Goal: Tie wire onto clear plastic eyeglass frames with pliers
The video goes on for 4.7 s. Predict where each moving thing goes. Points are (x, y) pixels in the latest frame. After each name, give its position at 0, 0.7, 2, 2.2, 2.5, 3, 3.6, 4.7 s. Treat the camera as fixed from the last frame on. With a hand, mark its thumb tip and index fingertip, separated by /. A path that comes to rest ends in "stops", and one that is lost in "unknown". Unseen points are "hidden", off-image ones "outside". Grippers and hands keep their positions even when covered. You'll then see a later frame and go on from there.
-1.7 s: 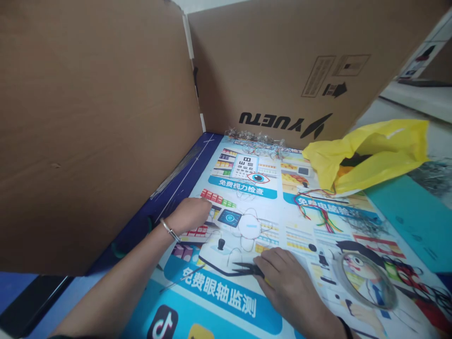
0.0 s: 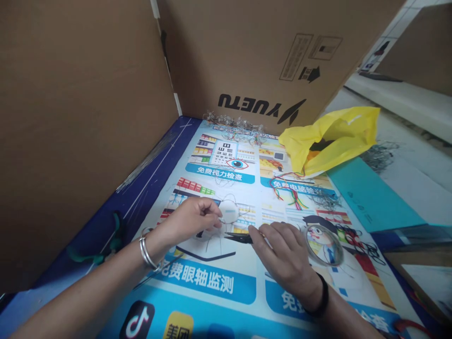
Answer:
thin silver wire piece: (222, 231) (221, 232) (230, 230) (232, 230) (230, 229) (231, 229) (229, 229) (228, 226)
left hand: (219, 217)/(221, 219) (216, 219)/(219, 221) (233, 225)/(228, 220) (235, 228)/(225, 223) (232, 223)/(219, 221) (232, 224)/(220, 221) (231, 221)/(218, 220) (227, 219)/(229, 221)

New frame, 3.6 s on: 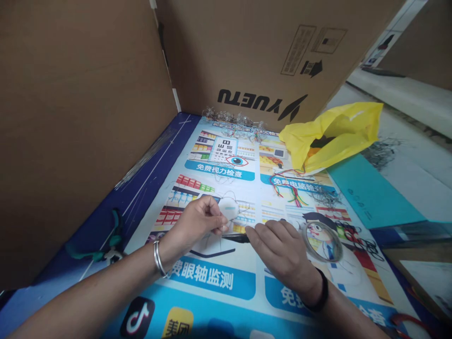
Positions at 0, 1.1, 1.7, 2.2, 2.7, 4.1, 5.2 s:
black needle-nose pliers with yellow grips: (246, 238) (248, 233) (248, 239) (241, 244) (239, 245) (240, 244) (233, 249)
left hand: (231, 218)/(218, 217) (227, 216)/(229, 218) (221, 214)/(219, 224) (227, 221)/(222, 232) (227, 223)/(221, 235) (224, 230)/(226, 232) (168, 196)/(169, 200)
right hand: (255, 239)/(247, 231) (248, 236)/(247, 232) (254, 236)/(249, 230) (250, 242)/(243, 236) (248, 245)/(241, 238) (242, 247)/(241, 244) (239, 248)/(233, 244)

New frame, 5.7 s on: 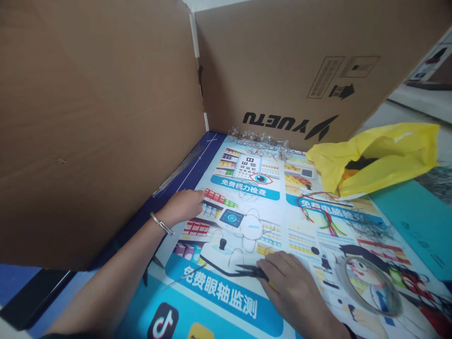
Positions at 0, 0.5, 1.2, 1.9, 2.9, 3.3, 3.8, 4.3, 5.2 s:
black needle-nose pliers with yellow grips: (258, 272) (271, 261) (278, 257) (274, 262) (271, 265) (270, 269) (264, 267) (260, 271) (259, 272)
thin silver wire piece: hidden (236, 220) (247, 239) (250, 248) (249, 254) (248, 258) (244, 256) (250, 257) (250, 258)
left hand: (197, 204)/(200, 207) (230, 219)/(234, 218) (248, 228)/(243, 235) (250, 231)/(245, 239) (251, 238)/(249, 246) (251, 248)/(253, 257) (252, 240)/(246, 248) (256, 241)/(250, 252) (257, 244)/(249, 253)
right hand: (264, 273)/(257, 266) (276, 262)/(270, 254) (283, 258)/(279, 249) (284, 264)/(276, 255) (281, 264)/(275, 262) (275, 269)/(275, 272) (278, 268)/(269, 260) (273, 274)/(263, 262) (272, 274)/(262, 262)

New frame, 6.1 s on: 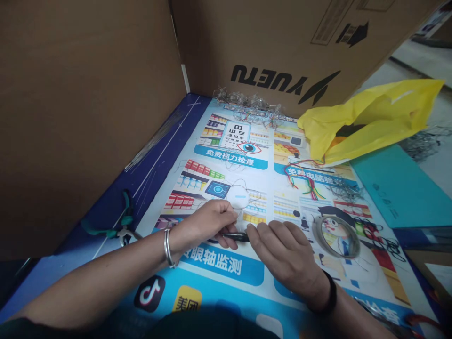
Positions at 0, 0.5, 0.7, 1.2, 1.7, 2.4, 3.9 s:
left hand: (244, 213)/(235, 223) (244, 214)/(236, 223) (244, 214)/(236, 223) (239, 211)/(235, 222) (238, 221)/(234, 228) (168, 153)/(169, 159) (178, 177)/(177, 180)
right hand: (257, 239)/(249, 229) (258, 239)/(248, 230) (257, 239)/(248, 229) (259, 234)/(252, 228) (256, 238)/(249, 236) (245, 236)/(244, 231) (247, 236)/(244, 232)

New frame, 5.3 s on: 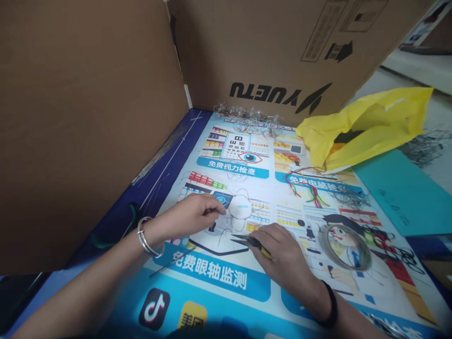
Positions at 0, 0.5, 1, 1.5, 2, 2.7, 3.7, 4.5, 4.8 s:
black needle-nose pliers with yellow grips: (253, 243) (261, 236) (260, 240) (259, 243) (257, 244) (254, 245) (247, 250) stops
thin silver wire piece: (223, 218) (233, 225) (237, 228) (237, 230) (237, 233) (237, 232) (239, 236) stops
left hand: (218, 213)/(225, 217) (232, 208)/(226, 216) (236, 212)/(227, 218) (237, 215)/(230, 221) (236, 221)/(236, 230) (240, 220)/(231, 227) (244, 225)/(235, 232) (235, 230)/(239, 236) (234, 231)/(236, 236)
right hand: (255, 244)/(251, 239) (263, 236)/(259, 230) (269, 239)/(263, 231) (268, 242)/(262, 236) (265, 242)/(261, 241) (266, 244)/(258, 237) (261, 250)/(250, 242) (257, 250)/(256, 251) (253, 251)/(252, 251)

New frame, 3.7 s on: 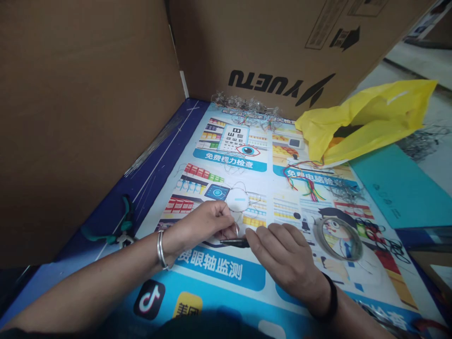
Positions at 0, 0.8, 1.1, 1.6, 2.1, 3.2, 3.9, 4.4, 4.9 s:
black needle-nose pliers with yellow grips: (244, 242) (246, 240) (244, 240) (250, 233) (255, 238) (251, 234) (246, 237) (253, 237) (247, 236)
left hand: (241, 217)/(232, 224) (232, 222)/(235, 228) (231, 224)/(233, 228) (198, 184)/(198, 188) (220, 223)/(216, 223) (216, 224)/(220, 228) stops
right hand: (258, 242)/(247, 234) (253, 242)/(252, 243) (249, 243)/(248, 243) (252, 234)/(250, 229) (264, 240)/(264, 244) (257, 239)/(257, 240) (255, 239)/(255, 243) (263, 241)/(264, 245) (255, 239)/(258, 245)

